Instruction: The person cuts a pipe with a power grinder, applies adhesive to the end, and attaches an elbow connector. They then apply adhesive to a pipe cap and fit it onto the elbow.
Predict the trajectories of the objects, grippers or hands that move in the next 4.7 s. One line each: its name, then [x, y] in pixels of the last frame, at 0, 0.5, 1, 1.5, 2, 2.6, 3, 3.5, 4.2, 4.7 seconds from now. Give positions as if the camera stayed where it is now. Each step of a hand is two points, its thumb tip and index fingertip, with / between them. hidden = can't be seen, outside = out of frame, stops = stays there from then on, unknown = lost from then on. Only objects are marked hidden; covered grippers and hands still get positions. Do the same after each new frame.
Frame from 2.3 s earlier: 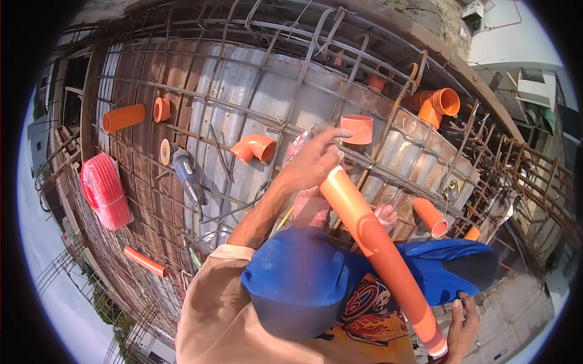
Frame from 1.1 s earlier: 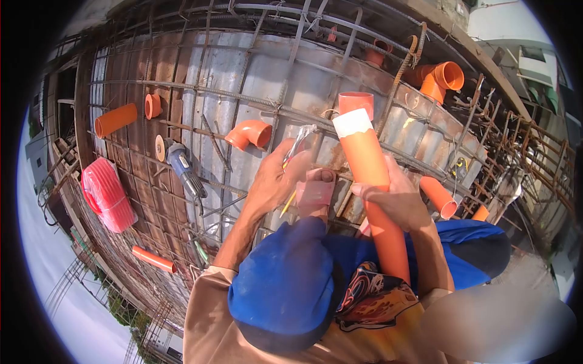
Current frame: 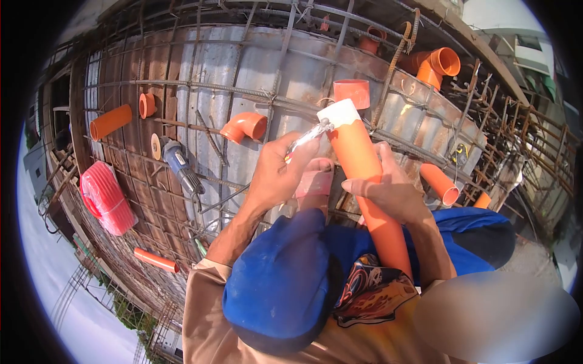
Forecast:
long orange PVC pipe: [369, 182] [367, 182] [365, 188] [366, 188] [364, 191] [367, 197] [347, 215] [453, 283] [476, 300] [479, 291]
red and silver adhesive pouch: [302, 142] [300, 140] [293, 165] [286, 170] [280, 172] [280, 167] [256, 136] hidden hidden hidden
left hand: [315, 143]/[319, 149] [315, 125]/[313, 157] [310, 122]/[304, 158] [297, 134]/[296, 170] [292, 138]/[307, 169] [293, 137]/[292, 168] [268, 150]/[247, 129] [151, 181]/[159, 35] outside/[467, 252] [440, 304]/[467, 261]
right hand: [348, 182]/[356, 152] [352, 187]/[356, 156] [353, 198]/[352, 153] [368, 189]/[348, 159] [377, 195]/[339, 160] [376, 208]/[335, 168] [329, 250]/[343, 183] [430, 300]/[472, 224] [452, 310]/[486, 274] [445, 311]/[477, 260]

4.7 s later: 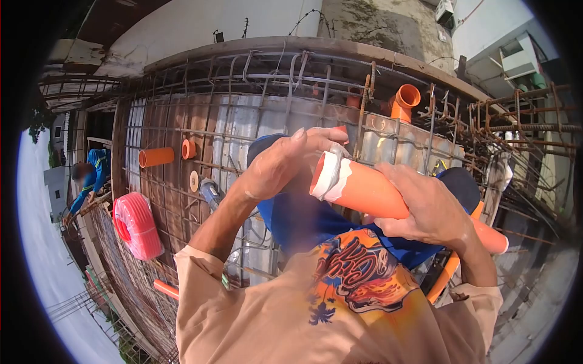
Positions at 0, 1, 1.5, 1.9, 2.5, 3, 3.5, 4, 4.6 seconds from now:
long orange PVC pipe: [405, 200] [398, 196] [408, 172] [405, 195] [396, 203] [390, 203] [372, 191] [363, 182] [368, 173]
left hand: [293, 128]/[343, 150] [270, 137]/[332, 150] [270, 178]/[293, 115] [305, 161]/[310, 90] [295, 174]/[313, 117] [286, 178]/[324, 137] [276, 191]/[293, 145] [278, 204]/[281, 156] [278, 199]/[278, 159]
right hand: [386, 224]/[381, 171] [387, 202]/[347, 180] [396, 178]/[352, 138] [402, 193]/[358, 178] [368, 217]/[368, 171] [372, 213]/[369, 174] [348, 210]/[346, 160] [344, 203]/[334, 154] [342, 185]/[329, 150]

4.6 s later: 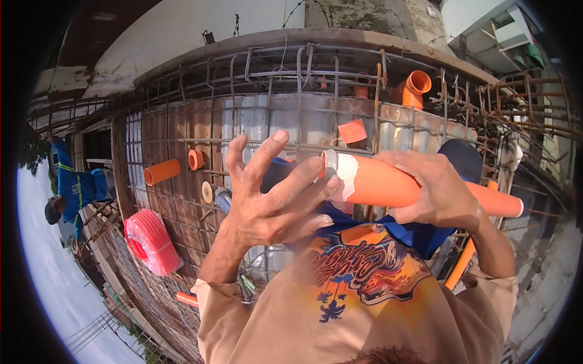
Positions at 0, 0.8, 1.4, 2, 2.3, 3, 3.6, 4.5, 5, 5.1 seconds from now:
long orange PVC pipe: [419, 188] [409, 201] [416, 191] [417, 196] [416, 199] [430, 200] [431, 195] [435, 199] [434, 203] [441, 205]
left hand: [329, 224]/[326, 182] [272, 185]/[323, 163] [289, 176]/[331, 160] [295, 182]/[338, 165] [296, 205]/[337, 173] [322, 255]/[338, 198] [324, 234]/[347, 146] [318, 184]/[311, 121] [348, 188]/[316, 101] [345, 190]/[332, 117]
right hand: [392, 201]/[377, 166] [391, 207]/[383, 183] [395, 206]/[380, 161] [398, 215]/[380, 180] [401, 227]/[373, 182] [412, 212]/[372, 192] [418, 196]/[380, 194] [429, 198]/[384, 192] [404, 225]/[398, 165] [410, 220]/[414, 176]

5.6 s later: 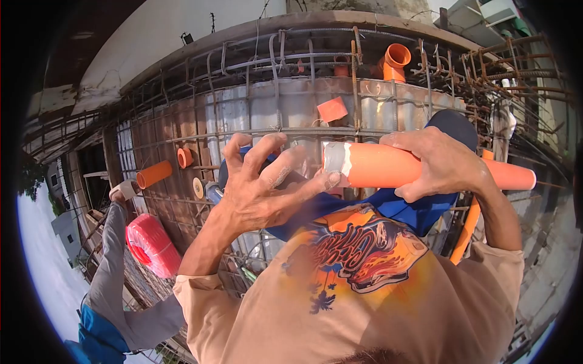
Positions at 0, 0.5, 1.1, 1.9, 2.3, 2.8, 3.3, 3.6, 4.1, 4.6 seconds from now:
long orange PVC pipe: [424, 168] [421, 181] [416, 185] [419, 167] [421, 164] [427, 159] [434, 150] [437, 141] [445, 128] hidden
left hand: [286, 187]/[334, 179] [279, 175]/[332, 164] [292, 191]/[325, 148] [293, 190]/[330, 138] [292, 189]/[331, 138] [288, 190]/[329, 143] [279, 169]/[332, 156] [276, 166]/[312, 155] [266, 154]/[277, 103] [426, 113]/[332, 23]
right hand: [406, 195]/[385, 154] [400, 200]/[387, 160] [400, 191]/[397, 171] [395, 191]/[387, 143] [402, 189]/[380, 143] [410, 184]/[384, 150] [420, 162]/[372, 157] [429, 143]/[385, 149] [436, 116]/[392, 125] unknown

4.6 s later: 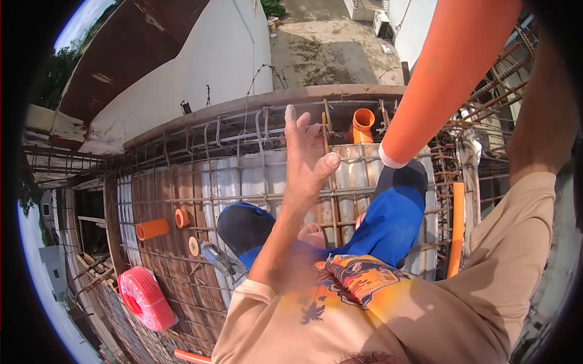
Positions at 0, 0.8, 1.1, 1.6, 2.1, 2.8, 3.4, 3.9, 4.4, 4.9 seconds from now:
long orange PVC pipe: [455, 59] [293, 180] [332, 214] [339, 226] [355, 214] [362, 198] [387, 208] [388, 214] [384, 207] [385, 204]
red and silver adhesive pouch: hidden hidden hidden hidden [271, 229] [253, 212] [317, 193] [323, 213] stops
left hand: [341, 156]/[292, 109] [189, 171]/[166, 155] [298, 177]/[267, 146] [208, 224]/[184, 227] [264, 232]/[251, 222] [263, 214]/[246, 208] [316, 195]/[297, 168] [317, 195]/[303, 171] [318, 192]/[305, 168] [323, 193]/[312, 171]
right hand: outside [365, 190]/[377, 150] [339, 237]/[341, 190] [319, 225]/[321, 181] [343, 218]/[344, 181] [347, 204]/[346, 169] [341, 211]/[346, 167] [348, 213]/[346, 173] [346, 207]/[352, 173] [353, 209]/[354, 180]

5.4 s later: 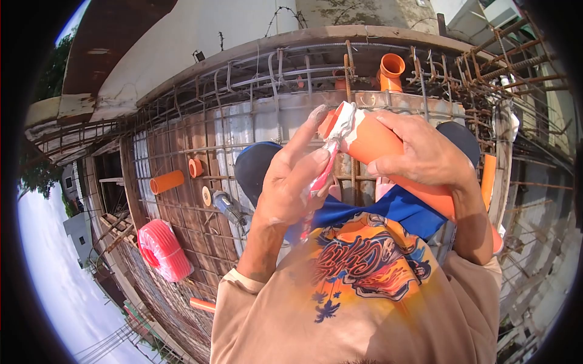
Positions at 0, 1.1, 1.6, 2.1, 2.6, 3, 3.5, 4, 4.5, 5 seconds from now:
long orange PVC pipe: [410, 168] [424, 168] [429, 169] [431, 174] [436, 176] [433, 179] [457, 170] [463, 173] [454, 163] [456, 166]
red and silver adhesive pouch: [319, 178] [334, 172] [325, 157] [345, 149] [372, 146] [367, 165] [343, 163] [318, 152] [367, 157] [397, 146]
left hand: [322, 156]/[323, 118] [337, 149]/[329, 103] [327, 141]/[310, 103] [343, 147]/[324, 101] [376, 145]/[364, 93] [375, 136]/[370, 95] [344, 146]/[337, 103] [328, 130]/[321, 81] [381, 135]/[378, 88] [381, 150]/[391, 93]
right hand: [373, 173]/[372, 135] [402, 180]/[372, 130] [406, 164]/[372, 126] [403, 151]/[386, 117] [418, 152]/[396, 123] [439, 157]/[392, 126] [485, 133]/[428, 112] [477, 120]/[429, 120] [440, 104]/[407, 122] [442, 102]/[397, 112]

